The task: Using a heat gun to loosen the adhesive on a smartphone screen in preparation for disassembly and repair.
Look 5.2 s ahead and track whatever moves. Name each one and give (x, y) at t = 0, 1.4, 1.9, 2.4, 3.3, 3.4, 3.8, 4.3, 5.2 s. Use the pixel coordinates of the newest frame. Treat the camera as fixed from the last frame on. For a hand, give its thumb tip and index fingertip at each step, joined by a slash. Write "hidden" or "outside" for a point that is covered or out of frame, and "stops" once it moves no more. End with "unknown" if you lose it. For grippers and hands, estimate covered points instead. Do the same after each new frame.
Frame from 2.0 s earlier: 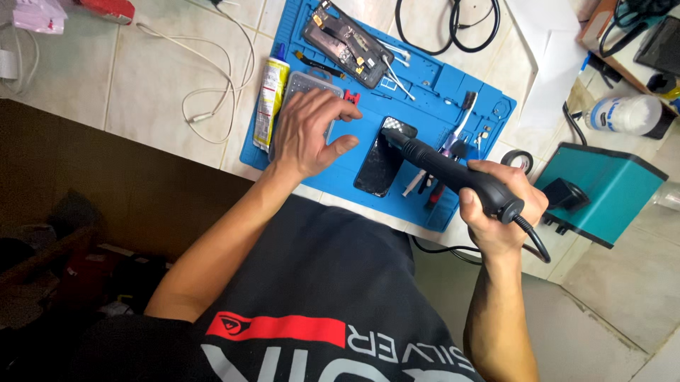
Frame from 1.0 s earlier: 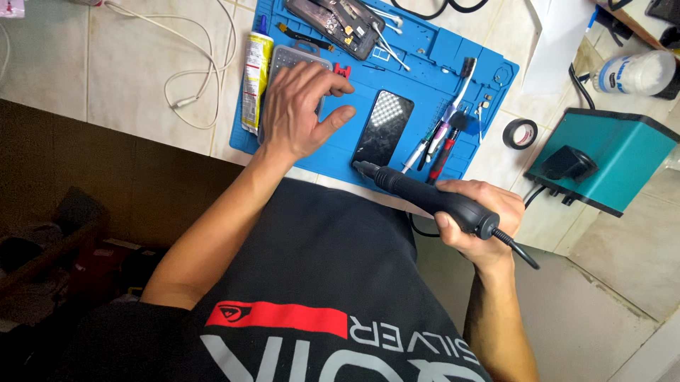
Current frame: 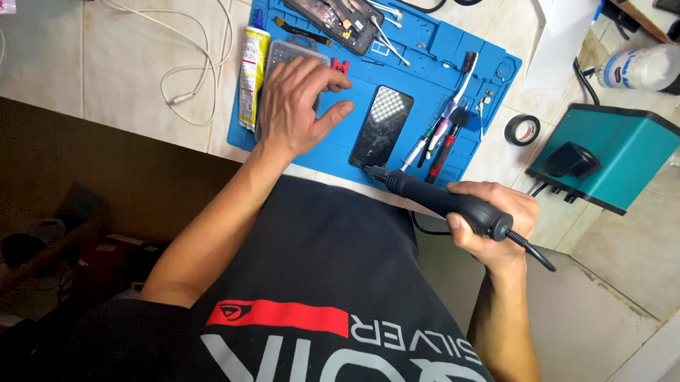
black hot air gun handpiece: (438, 199) (438, 175) (446, 159) (455, 148) (455, 139) (454, 137) (456, 138) (464, 133) (467, 127)
right hand: (451, 210)/(454, 191) (449, 190)/(457, 166) (456, 175)/(467, 152) (464, 159)/(475, 136) (462, 146)/(475, 126) (463, 145)/(476, 123) (467, 143)/(480, 124) (472, 141)/(483, 119) (483, 138)/(492, 117)

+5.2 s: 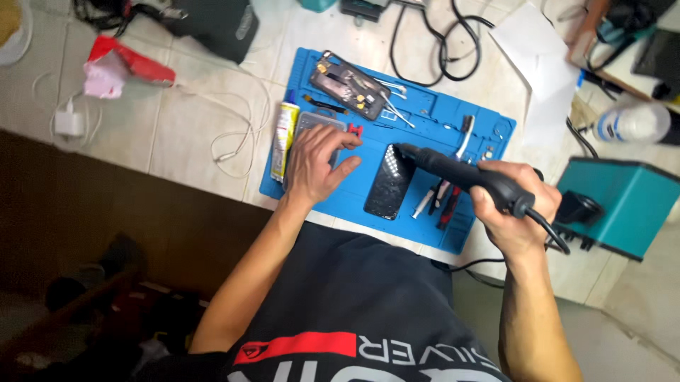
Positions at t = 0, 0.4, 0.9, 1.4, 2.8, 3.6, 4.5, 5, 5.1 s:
black hot air gun handpiece: (463, 176) (465, 181) (470, 182) (481, 187) (490, 198) (486, 210) (471, 237) stops
right hand: (477, 185)/(485, 168) (468, 186)/(477, 169) (474, 189)/(484, 171) (484, 192)/(496, 173) (508, 207)/(515, 192) (501, 218)/(506, 202) (480, 243)/(483, 224) (490, 238)/(492, 220) (488, 241)/(488, 225)

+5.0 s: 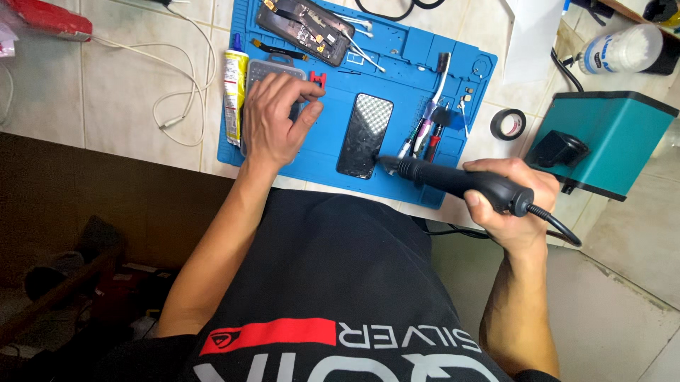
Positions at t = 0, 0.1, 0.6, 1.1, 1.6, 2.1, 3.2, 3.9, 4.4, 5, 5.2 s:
black hot air gun handpiece: (455, 181) (451, 186) (456, 184) (449, 185) (455, 183) (454, 182) (460, 171) (453, 179) (458, 172) (463, 154) (469, 144)
right hand: (468, 188)/(470, 169) (465, 191)/(466, 174) (467, 190)/(470, 170) (464, 190)/(465, 174) (466, 190)/(467, 170) (467, 190)/(469, 168) (471, 179)/(473, 154) (464, 183)/(464, 160) (468, 177)/(470, 154) (475, 158)/(480, 135) (479, 150)/(485, 125)

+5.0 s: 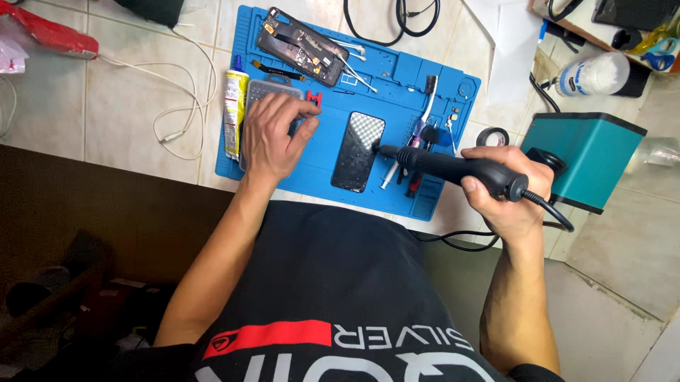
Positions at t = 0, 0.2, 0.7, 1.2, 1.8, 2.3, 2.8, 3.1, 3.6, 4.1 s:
black hot air gun handpiece: (450, 169) (456, 160) (459, 150) (437, 141) (423, 138) (421, 140) (421, 143) (420, 142) (418, 154) (417, 158)
right hand: (462, 173)/(466, 151) (465, 165)/(470, 143) (470, 154)/(479, 133) (444, 147)/(453, 126) (431, 142)/(440, 121) (430, 145)/(438, 123) (429, 150)/(438, 128) (430, 149)/(438, 127) (426, 159)/(433, 137) (425, 166)/(432, 143)

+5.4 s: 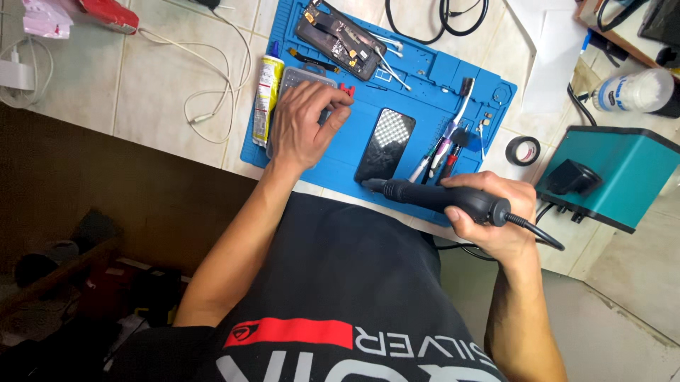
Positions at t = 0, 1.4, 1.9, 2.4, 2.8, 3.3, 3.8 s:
black hot air gun handpiece: (437, 198) (434, 193) (437, 189) (441, 183) (442, 186) (447, 179) (447, 179)
right hand: (444, 204)/(447, 182) (444, 202)/(446, 179) (447, 199)/(450, 175) (450, 193)/(454, 170) (450, 195)/(454, 172) (456, 188)/(463, 164) (457, 190)/(464, 162)

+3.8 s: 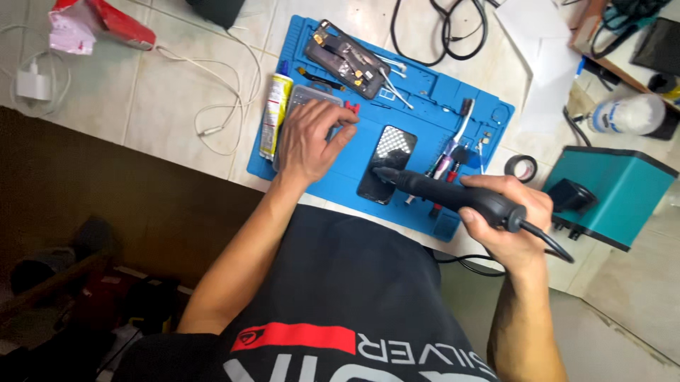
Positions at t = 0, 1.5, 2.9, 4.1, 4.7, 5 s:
black hot air gun handpiece: (449, 195) (451, 192) (474, 174) (490, 175) stops
left hand: (356, 129)/(355, 121) (347, 140)/(352, 124) (364, 127)/(358, 124) stops
right hand: (459, 207)/(466, 179) (484, 214)/(475, 178) (489, 184)/(498, 158) (514, 181)/(514, 164) (512, 175)/(515, 158) (510, 174)/(513, 157)

